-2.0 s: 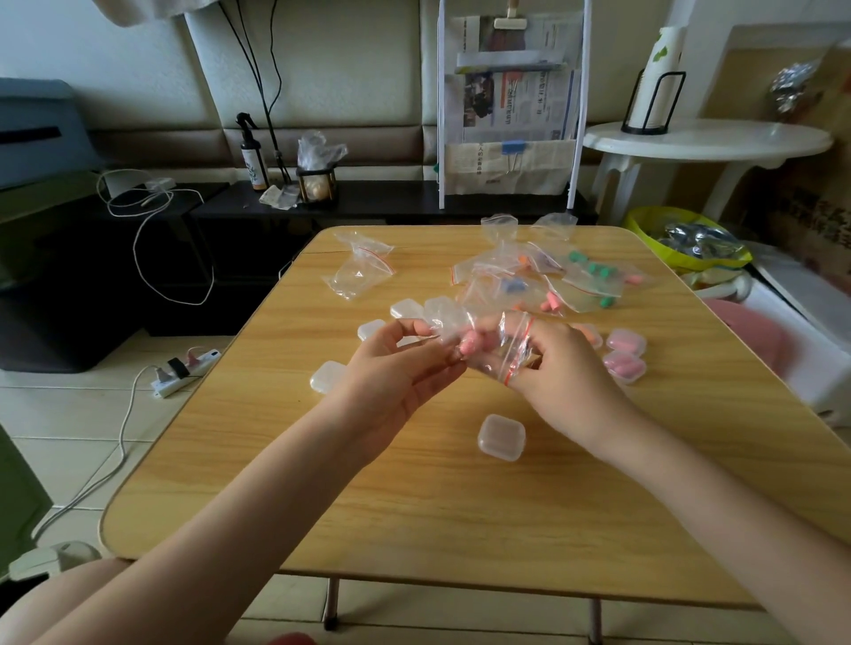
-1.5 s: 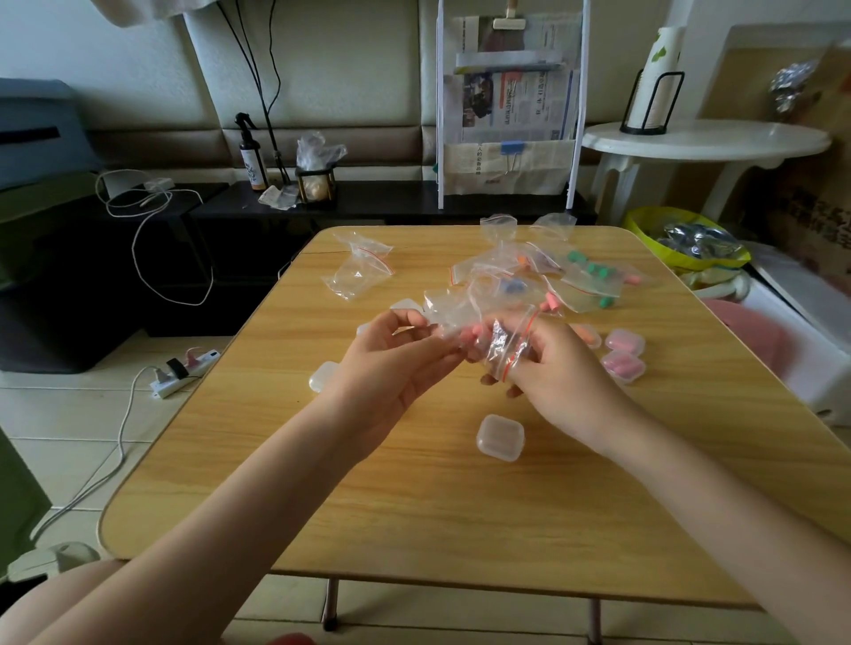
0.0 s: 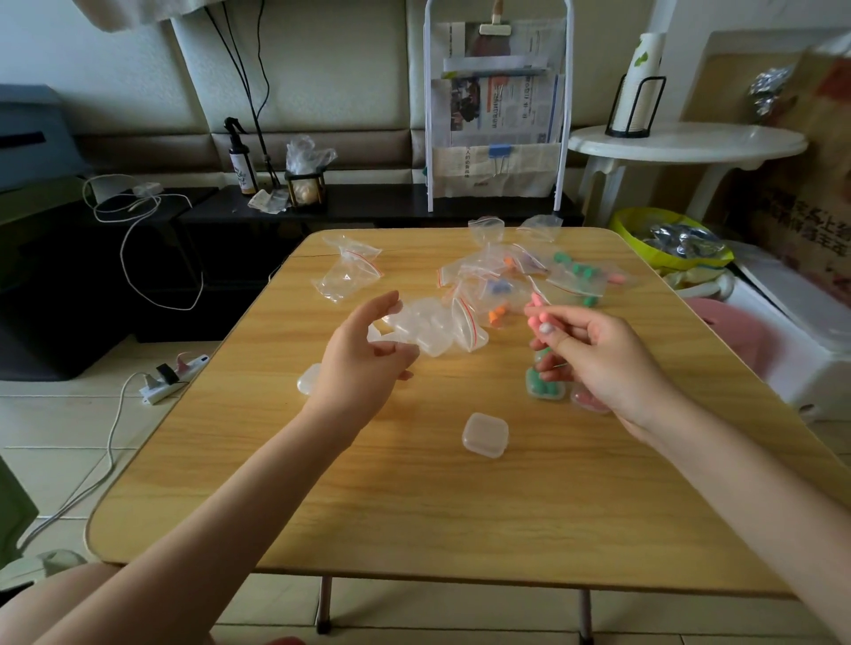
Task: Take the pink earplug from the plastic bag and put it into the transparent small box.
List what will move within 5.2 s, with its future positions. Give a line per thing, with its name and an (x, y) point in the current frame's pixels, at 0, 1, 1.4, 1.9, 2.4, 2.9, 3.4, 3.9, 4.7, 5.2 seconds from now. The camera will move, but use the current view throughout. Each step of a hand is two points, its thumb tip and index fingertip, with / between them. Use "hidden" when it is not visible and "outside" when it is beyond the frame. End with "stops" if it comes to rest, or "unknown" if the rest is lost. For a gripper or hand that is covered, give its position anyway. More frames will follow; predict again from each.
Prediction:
pair of pink earplugs: (537, 323) (514, 348) (530, 368) hidden hidden hidden hidden hidden hidden hidden
small transparent box: (485, 435) (485, 435) (481, 423) (471, 387) (461, 370) (462, 373) (457, 364) (441, 382) (453, 374) (490, 408)
clear zip bag: (436, 326) (352, 285) stops
left hand: (414, 345)/(397, 286) (391, 306)/(394, 286) (496, 429)/(511, 396) (477, 373)/(492, 378) (460, 357)/(465, 362) (458, 359)/(473, 365) (460, 360)/(468, 360) (459, 356)/(452, 363) (451, 360)/(465, 368) (485, 400)/(499, 396)
right hand: (536, 321)/(521, 307) (510, 354)/(507, 346) (535, 364)/(543, 367) (543, 389)/(531, 400) (481, 357)/(480, 361) (465, 370)/(476, 378) (467, 379)/(462, 368) (446, 392)/(454, 369) (462, 383)/(453, 357) (499, 346)/(487, 366)

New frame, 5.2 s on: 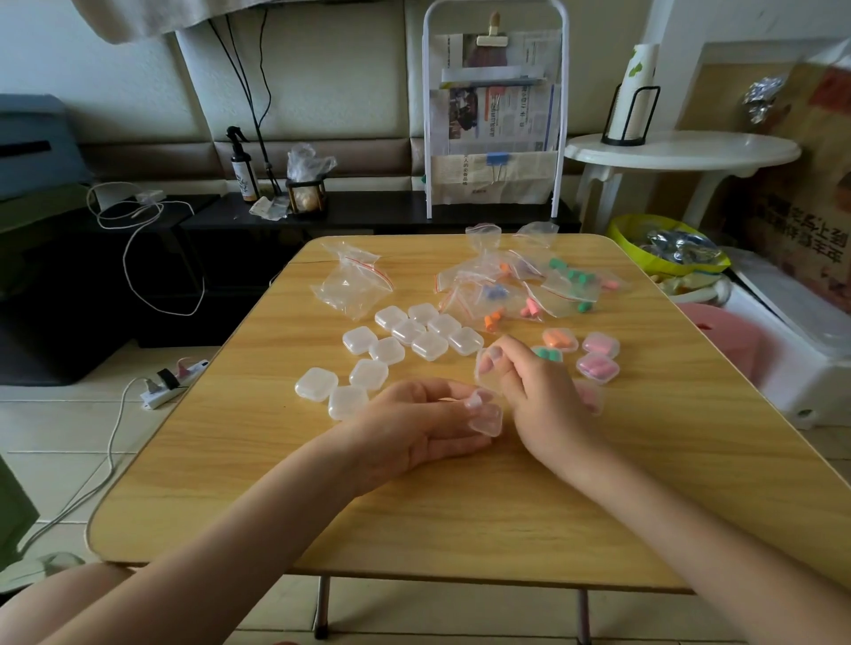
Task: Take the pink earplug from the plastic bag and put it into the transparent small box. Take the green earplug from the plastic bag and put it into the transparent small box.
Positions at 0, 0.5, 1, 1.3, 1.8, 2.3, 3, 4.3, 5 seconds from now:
pair of pink earplugs: hidden (500, 371) (477, 381) (464, 386) (466, 380) (467, 387) (474, 389) (496, 388) (504, 396)
small transparent box: (485, 411) (465, 392) (467, 389) (466, 390) (465, 393) (471, 392) (474, 389) (497, 388) (504, 397)
clear zip bag: (351, 290) (351, 290) (351, 290) (351, 290) (351, 290) (351, 290) (351, 290) (351, 290) (383, 275)
left hand: (479, 402)/(493, 399) (458, 378)/(446, 382) (470, 395)/(451, 378) (464, 388)/(445, 369) (459, 389)/(453, 375) (476, 392)/(465, 376) (475, 390)/(459, 374) (401, 323)/(434, 316) (389, 279)/(386, 247)
right hand: (494, 350)/(482, 370) (488, 347)/(496, 354) (455, 385)/(453, 385) (458, 380)/(448, 362) (477, 355)/(468, 367) (465, 370)/(471, 372) (499, 340)/(486, 315) (493, 324)/(490, 353) (463, 230)/(479, 206)

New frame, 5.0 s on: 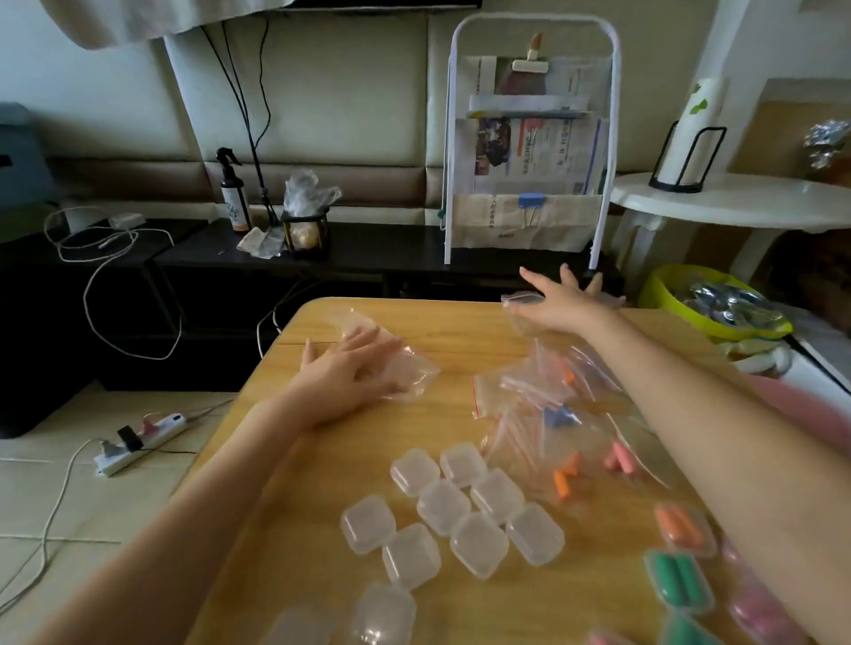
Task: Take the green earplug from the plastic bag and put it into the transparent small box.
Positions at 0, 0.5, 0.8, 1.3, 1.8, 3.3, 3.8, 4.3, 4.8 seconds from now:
clear zip bag: (399, 372) (363, 350) (368, 370) (372, 385) hidden hidden hidden hidden hidden
bunch of empty clear zip bags: (379, 352) (360, 346) (370, 362) (367, 381) (366, 374) (413, 398) (403, 413) (442, 417) (375, 370)
small empty clear zip bag: (524, 309) (485, 292) (377, 353) hidden hidden hidden hidden hidden hidden
small empty clear zip bag: (601, 303) (497, 286) (381, 351) hidden hidden hidden hidden hidden hidden
zip bag with blue earplugs: (560, 418) (560, 418) (560, 418) (560, 418) (560, 418) (560, 418) (560, 418) (544, 419) (528, 421)
zip bag with purple earplugs: hidden hidden hidden hidden (563, 372) (563, 372) (563, 372) (541, 370) (522, 368)
zip bag with orange earplugs: (564, 376) (564, 376) (564, 376) (564, 376) (564, 376) (564, 376) (564, 376) (503, 370) (301, 366)
zip bag with pink earplugs: (621, 457) (621, 457) (621, 457) (621, 457) (621, 457) (621, 457) (621, 457) (612, 460) (601, 463)
zip bag with green earplugs: (633, 365) (633, 365) (633, 365) (633, 365) (633, 365) (633, 365) (633, 365) (633, 365) (586, 357)
left hand: (407, 381)/(403, 329) (343, 353)/(367, 302) (374, 333)/(384, 319) (364, 377)/(380, 353) (395, 373)/(377, 357) (401, 375)/(412, 369) (388, 351)/(391, 352) (454, 414)/(450, 390) (360, 358)/(361, 368)
right hand: (503, 306)/(522, 271) (482, 293)/(481, 275) (372, 353)/(370, 346) (500, 359)/(484, 353) (396, 372)/(379, 342) (390, 367)/(392, 328) (389, 364)/(392, 359) (478, 379)/(503, 331) (480, 350)/(496, 314)

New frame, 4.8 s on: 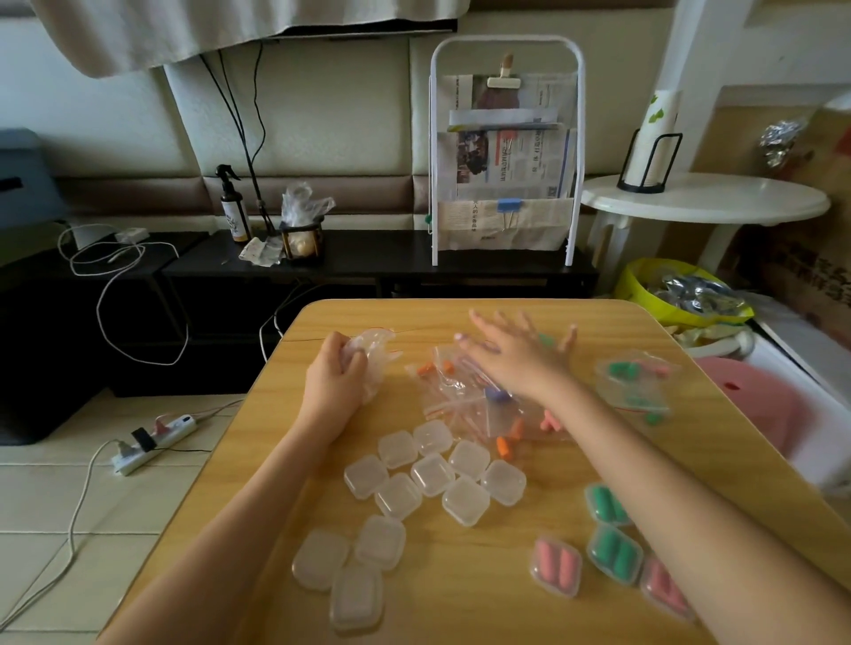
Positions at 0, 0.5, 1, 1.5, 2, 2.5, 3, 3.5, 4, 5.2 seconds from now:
bunch of empty clear zip bags: (370, 356) (371, 340) (349, 337) (340, 326) (433, 318) (589, 319) (556, 363) (576, 377) stops
clear zip bag: (633, 395) (633, 395) (633, 395) (633, 395) (633, 395) (633, 395) (536, 406) (433, 418) (420, 400) (542, 517)
pair of green earplugs: (644, 406) (644, 406) (644, 406) (644, 406) (644, 406) (644, 406) (546, 411) (444, 417) hidden hidden
zip bag with orange earplugs: (503, 435) (503, 433) (435, 429) (391, 413) (384, 424) stops
zip bag with blue earplugs: (496, 394) (497, 393) (423, 388) (388, 374) (370, 386) stops
zip bag with purple earplugs: (492, 352) (479, 352) (410, 347) (382, 336) (365, 343) stops
zip bag with pink earplugs: (551, 420) (535, 422) (455, 413) (408, 385) (404, 393) (400, 401) stops
zip bag with green earplugs: (622, 370) (548, 365) (469, 360) (427, 353) (422, 357) stops
zip bag with green earplugs: (545, 340) (522, 337) (472, 326) (441, 337) stops
left hand: (356, 348)/(358, 357) (357, 338)/(360, 346) (338, 339)/(340, 346) (332, 329)/(332, 341) (419, 313)/(419, 318) (569, 300)/(572, 330) (456, 360)/(481, 345) (331, 436)/(369, 422) (364, 451)/(375, 431) (533, 500)/(532, 503)
right hand: (456, 337)/(470, 308) (488, 348)/(514, 342) (462, 395)/(482, 320) (418, 334)/(419, 316) (472, 285)/(459, 284) (558, 325)/(562, 330) (543, 327)/(534, 323) (418, 437)/(408, 407) (433, 395)/(434, 408) (553, 516)/(552, 534)

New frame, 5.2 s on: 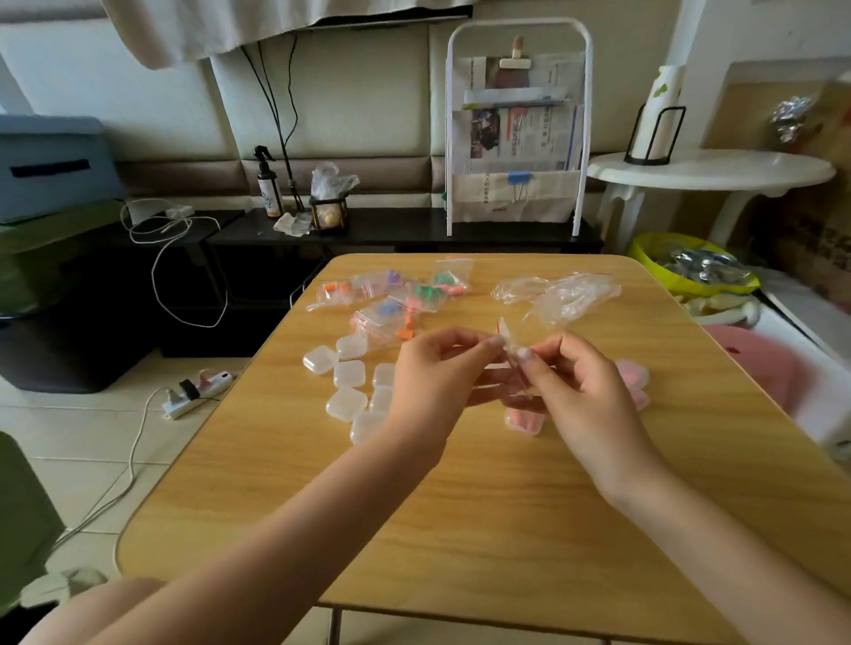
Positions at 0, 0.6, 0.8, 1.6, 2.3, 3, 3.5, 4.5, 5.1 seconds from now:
clear zip bag: (511, 354) (534, 372) (532, 369) (534, 361) (535, 354) (544, 368) (542, 370) (480, 340) (496, 358)
pair of green earplugs: hidden hidden hidden hidden (494, 335) (518, 365) (512, 362) (550, 339) (466, 393)
left hand: (504, 342)/(505, 348) (522, 370)/(522, 406) (530, 363)/(521, 399) (535, 357)/(518, 383) (485, 344)/(492, 346) (504, 366)/(502, 354) (500, 362)/(501, 364) (445, 356)/(453, 350) (475, 373)/(482, 367)
right hand: (519, 353)/(519, 369) (534, 362)/(543, 401) (524, 370)/(542, 398) (524, 377)/(504, 388) (525, 379)/(499, 316) (534, 369)/(513, 340) (529, 372)/(513, 346) (555, 333)/(552, 330) (507, 385)/(487, 342)

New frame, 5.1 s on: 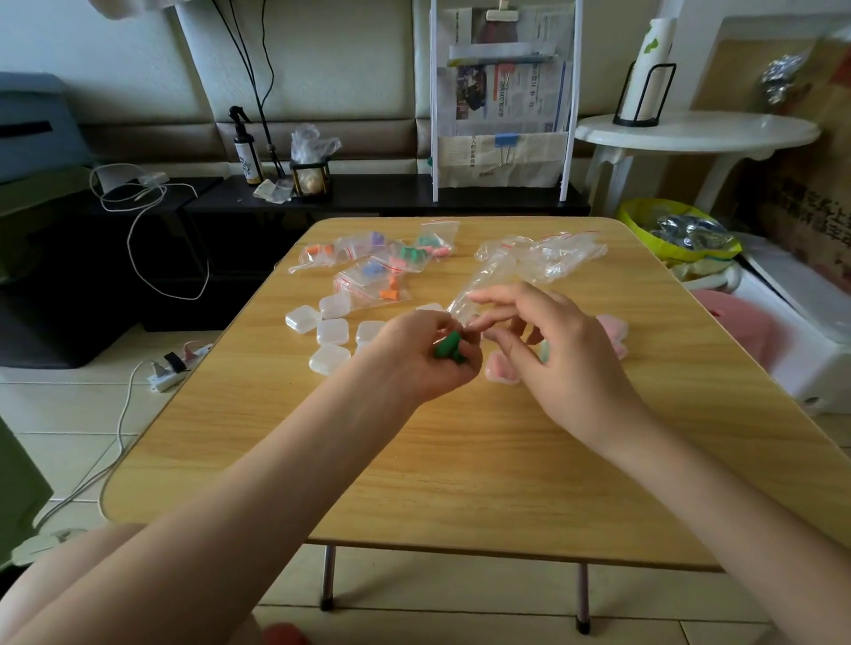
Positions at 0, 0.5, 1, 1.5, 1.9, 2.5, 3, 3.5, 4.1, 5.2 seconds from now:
clear zip bag: (476, 299) (546, 264) (558, 273) (569, 283) stops
pair of green earplugs: (449, 347) (429, 352) (408, 358) (386, 364) (429, 392) (434, 400) hidden hidden hidden (419, 390)
small transparent box: (476, 326) (476, 326) (476, 326) (475, 297) (471, 340) (479, 335) (477, 336) (480, 331) (480, 335) (425, 329)
left hand: (459, 325)/(465, 319) (472, 303)/(463, 317) (433, 322)/(424, 313) (446, 305)/(453, 341) (478, 333)/(467, 374) (475, 320)/(476, 376) (473, 320)/(471, 374) (480, 318)/(470, 369) (482, 322)/(486, 367) (448, 345)/(468, 352)
right hand: (488, 333)/(469, 289) (570, 261)/(562, 261) (535, 272)/(516, 260) (467, 311)/(454, 268) (465, 363)/(454, 316) (479, 354)/(468, 309) (478, 353)/(462, 308) (475, 347)/(466, 305) (473, 359)/(469, 311) (489, 331)/(506, 335)

